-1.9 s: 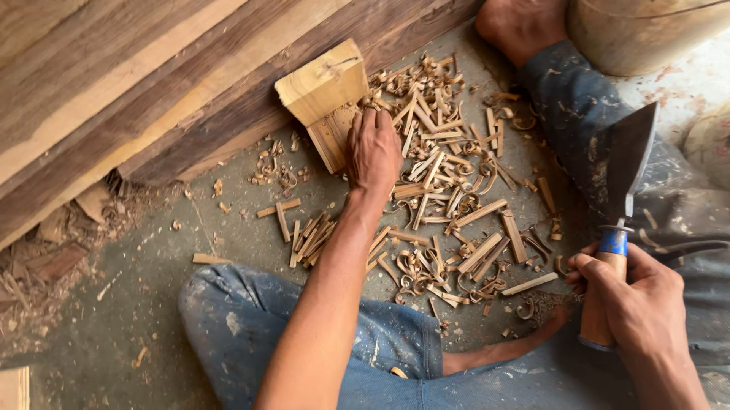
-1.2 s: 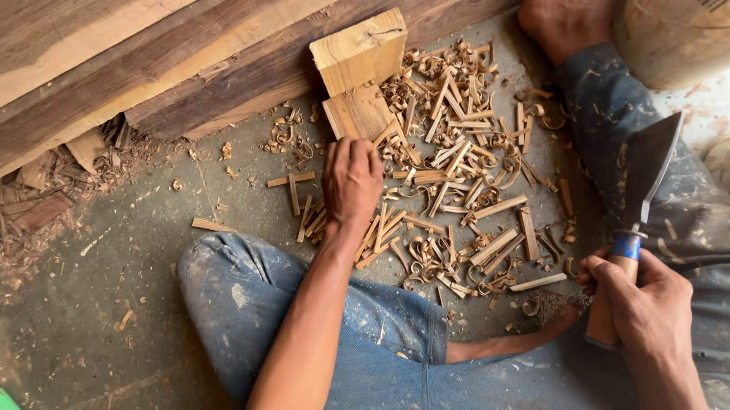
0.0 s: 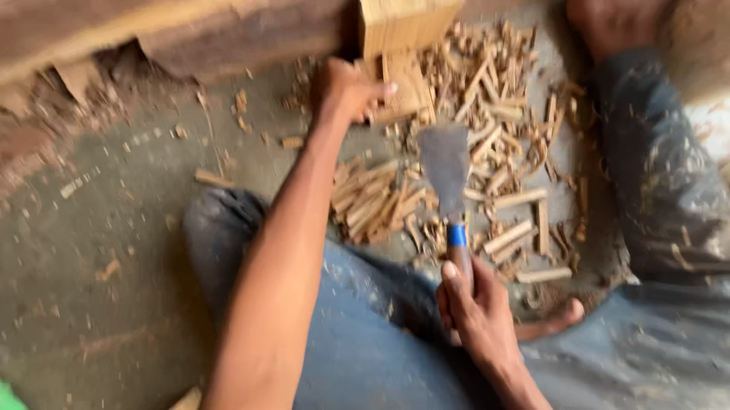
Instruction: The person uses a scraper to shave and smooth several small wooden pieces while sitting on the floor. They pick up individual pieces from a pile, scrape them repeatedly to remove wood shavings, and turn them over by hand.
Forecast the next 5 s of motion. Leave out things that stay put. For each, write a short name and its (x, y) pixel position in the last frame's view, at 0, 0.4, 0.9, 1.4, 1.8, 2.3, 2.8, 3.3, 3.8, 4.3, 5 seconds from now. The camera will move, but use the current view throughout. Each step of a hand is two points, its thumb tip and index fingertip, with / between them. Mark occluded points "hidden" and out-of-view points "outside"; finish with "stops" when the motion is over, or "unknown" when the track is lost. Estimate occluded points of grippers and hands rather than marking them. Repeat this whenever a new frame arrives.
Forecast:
wide metal scraper with wooden handle and blue collar: (454, 219) (406, 201) (409, 200) (412, 201) (412, 200) (408, 204) (405, 198) (405, 181) (408, 158) (491, 194) (483, 220)
left hand: (385, 92)/(370, 99) (387, 96)/(369, 104) (390, 95)/(369, 104) (392, 95)/(371, 105) (394, 95)/(371, 103) (387, 100)/(367, 103) (418, 223)/(399, 172) (416, 213)/(396, 158) (421, 172)/(401, 119) (413, 185)/(401, 160) (396, 93)/(384, 91)
right hand: (446, 267)/(441, 274) (413, 239)/(405, 254) (417, 236)/(413, 257) (419, 237)/(416, 257) (419, 235)/(411, 249) (415, 231)/(407, 249) (419, 226)/(410, 254) (420, 214)/(413, 246) (417, 179)/(413, 214) (494, 224)/(479, 257) (489, 242)/(478, 280)

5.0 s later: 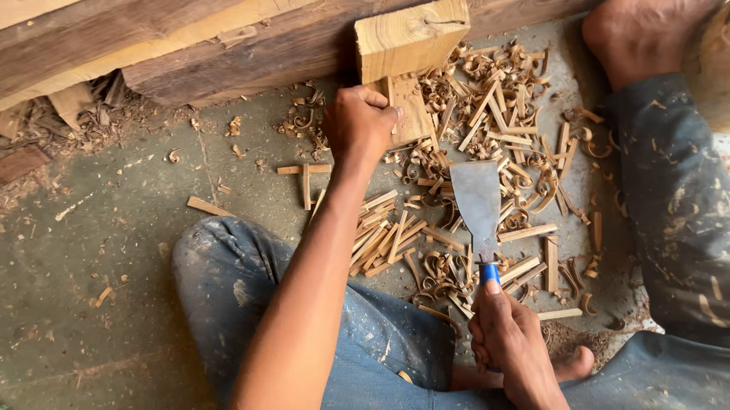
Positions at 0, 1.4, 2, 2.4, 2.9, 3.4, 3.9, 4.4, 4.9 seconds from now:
wide metal scraper with wooden handle and blue collar: (486, 256) (412, 229) (467, 263) (458, 255) (422, 226) (411, 228) stops
left hand: (401, 114)/(387, 112) (386, 118)/(376, 125) (388, 117)/(379, 115) (384, 112)/(378, 112) (383, 103)/(376, 110) (387, 102)/(377, 112) (386, 103)/(376, 112) (385, 103)/(374, 113) (392, 148)/(385, 143)
right hand: (490, 282)/(477, 319) (421, 255)/(413, 289) (470, 286)/(461, 323) (464, 286)/(453, 316) (430, 252)/(425, 290) (420, 252)/(413, 287) (420, 249)/(415, 287) stops

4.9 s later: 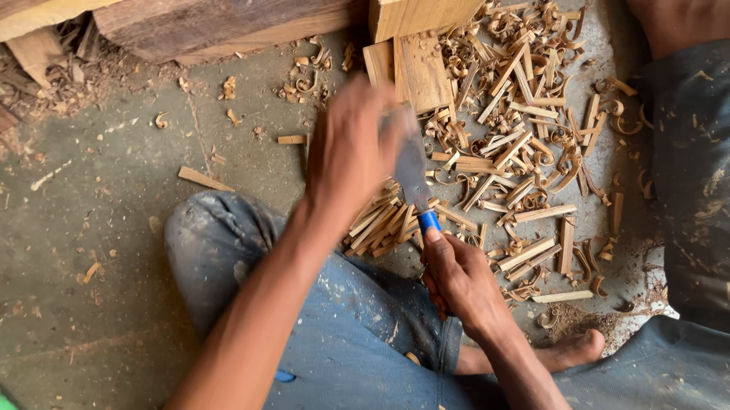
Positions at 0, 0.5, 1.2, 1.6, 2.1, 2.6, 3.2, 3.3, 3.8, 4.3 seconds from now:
wide metal scraper with wooden handle and blue collar: (423, 206) (413, 154) (523, 232) (521, 241) (489, 242) (434, 200) (431, 133) (435, 133) (427, 188) (419, 138)
thin wooden strip: (398, 68) (398, 68) (396, 56) (398, 56) (403, 61) (406, 51) (406, 51) (406, 51) (406, 51) hidden
left hand: (405, 115)/(396, 108) (424, 187)/(413, 111) (408, 78)/(388, 70) (405, 66)/(395, 63) (405, 68)/(393, 73) (416, 180)/(409, 136) (429, 156)/(428, 94) (435, 152)/(434, 94) (419, 215)/(420, 153) (414, 153)/(420, 93)
right hand: (433, 231)/(426, 271) (423, 178)/(416, 227) (530, 263)/(495, 290) (526, 277)/(495, 299) (482, 279)/(473, 304) (445, 233)/(433, 267) (439, 151)/(427, 199) (446, 156)/(439, 203) (437, 215)/(429, 257) (431, 152)/(427, 193)

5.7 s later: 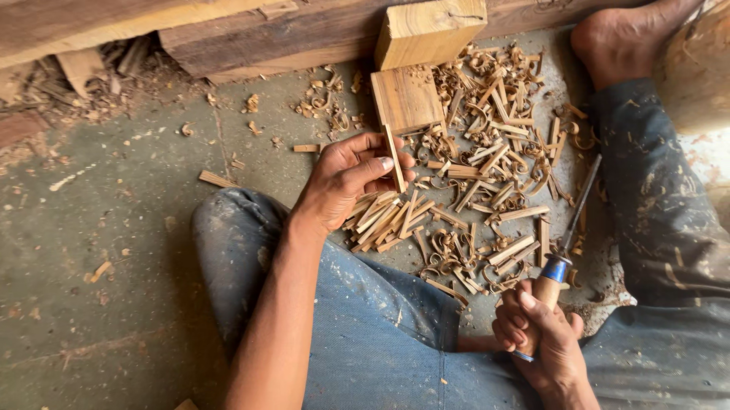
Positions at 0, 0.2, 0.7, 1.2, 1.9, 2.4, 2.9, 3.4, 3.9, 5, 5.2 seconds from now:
wide metal scraper with wooden handle and blue collar: (562, 251) (554, 251) (555, 247) (552, 245) (549, 242) (550, 243) (507, 245) (415, 192) (413, 178) (481, 217) (461, 220)
thin wooden strip: (395, 158) (400, 162) (404, 164) (394, 163) (380, 113) (384, 117) (395, 89) (396, 87) (396, 87) (399, 90) (394, 85)
left hand: (391, 161)/(401, 147) (397, 164)/(408, 143) (404, 170)/(410, 139) (386, 146)/(388, 137) (376, 137)/(379, 133) (385, 143)/(374, 131) (396, 91)/(384, 105) (413, 215)/(404, 164) (414, 190)/(405, 138) (404, 93)/(385, 92) (399, 85)/(383, 97)
right hand: (528, 295)/(525, 300) (526, 296)/(522, 296) (528, 290)/(523, 289) (527, 288)/(522, 287) (522, 286)/(519, 288) (520, 283)/(517, 285) (484, 290)/(490, 277) (420, 232)/(433, 200) (415, 198)/(423, 179) (472, 264)/(491, 234) (460, 268)/(478, 231)

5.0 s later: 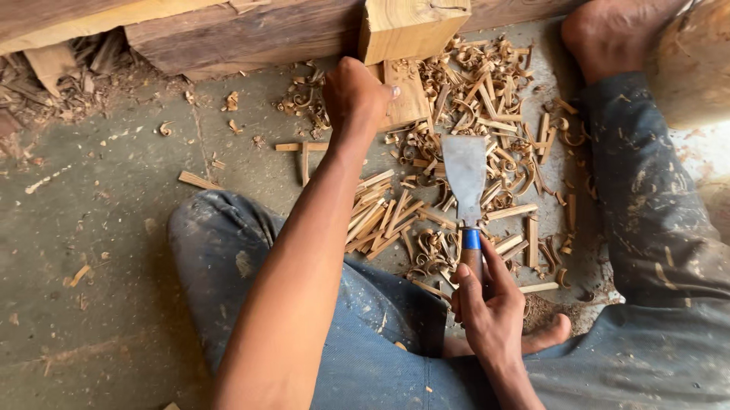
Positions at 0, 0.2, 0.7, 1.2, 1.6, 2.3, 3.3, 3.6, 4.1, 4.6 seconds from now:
wide metal scraper with wooden handle and blue collar: (470, 222) (449, 225) (401, 198) (401, 150) (415, 206) (410, 191) (407, 191) (417, 167) (400, 175) (502, 223)
left hand: (391, 91)/(373, 90) (386, 83)/(370, 95) (402, 223)/(400, 169) (407, 167)/(408, 109) (422, 226)/(416, 166) (414, 213)/(409, 157) (412, 210)/(405, 159) (415, 166)/(414, 116) (413, 181)/(405, 127) (378, 124)/(365, 104)
right hand: (460, 271)/(480, 239) (448, 275)/(467, 237) (404, 236)/(414, 207) (408, 179)/(416, 154) (422, 242)/(428, 216) (415, 230)/(421, 208) (414, 225)/(419, 201) (417, 187)/(425, 167) (406, 203)/(414, 184) (503, 262)/(503, 238)

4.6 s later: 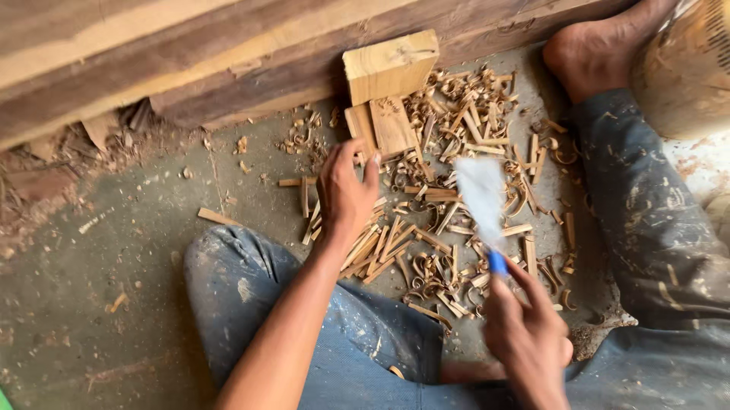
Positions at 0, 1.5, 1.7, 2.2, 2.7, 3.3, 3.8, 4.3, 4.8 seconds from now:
wide metal scraper with wooden handle and blue collar: (493, 245) (510, 275) (504, 274) (496, 268) (524, 268) (525, 266) (517, 268) (566, 293) (569, 292)
thin wooden strip: (375, 128) (338, 218) (327, 218) (322, 217) (370, 223) (360, 211) (378, 223) hidden hidden
left hand: (375, 161)/(363, 145) (332, 222)/(325, 216) (324, 218)/(317, 212) (314, 215)/(312, 194) (372, 236)/(376, 210) (368, 214)/(365, 207) (377, 221)/(371, 215) (438, 237)/(436, 215) (445, 225)/(445, 210)
right hand: (494, 283)/(498, 259) (477, 259)/(485, 243) (477, 257)/(486, 240) (462, 275)/(468, 259) (517, 313)/(525, 295) (514, 302)/(507, 305) (504, 302)/(498, 304) (531, 361)/(517, 341) (524, 350)/(508, 316)

